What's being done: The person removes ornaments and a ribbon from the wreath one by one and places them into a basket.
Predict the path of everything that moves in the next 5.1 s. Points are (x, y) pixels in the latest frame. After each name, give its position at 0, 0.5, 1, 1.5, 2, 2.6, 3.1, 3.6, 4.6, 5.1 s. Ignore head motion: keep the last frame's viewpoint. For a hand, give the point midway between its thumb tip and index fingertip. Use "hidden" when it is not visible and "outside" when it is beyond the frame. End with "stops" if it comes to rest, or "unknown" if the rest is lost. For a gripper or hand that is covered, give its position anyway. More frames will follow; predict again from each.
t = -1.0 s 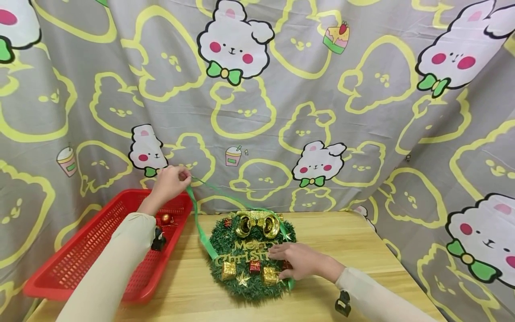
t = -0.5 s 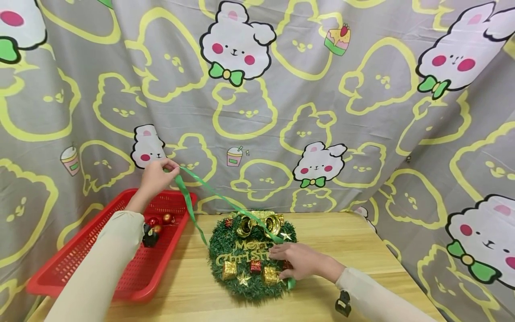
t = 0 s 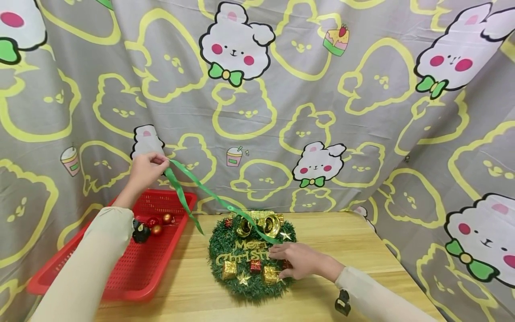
green satin ribbon: (206, 190) (193, 188) (179, 185) (162, 189) (144, 186) (116, 160) (103, 162) (87, 165) (144, 217) (140, 230)
left hand: (165, 163) (151, 160) (137, 158) (121, 155) (96, 146) (58, 103) unknown

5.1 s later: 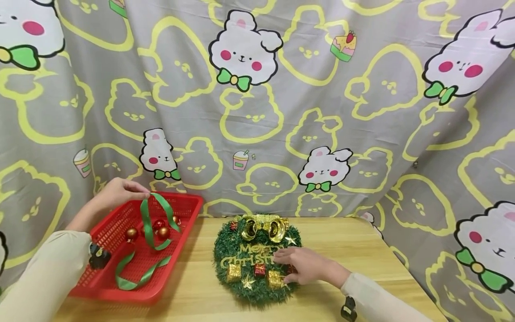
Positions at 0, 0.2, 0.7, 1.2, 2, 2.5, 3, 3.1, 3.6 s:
green satin ribbon: (148, 231) (143, 238) (136, 250) (135, 256) (138, 258) stops
left hand: (147, 197) (144, 205) (141, 218) (143, 221) (146, 222) (146, 229) (148, 226) (149, 225) unknown

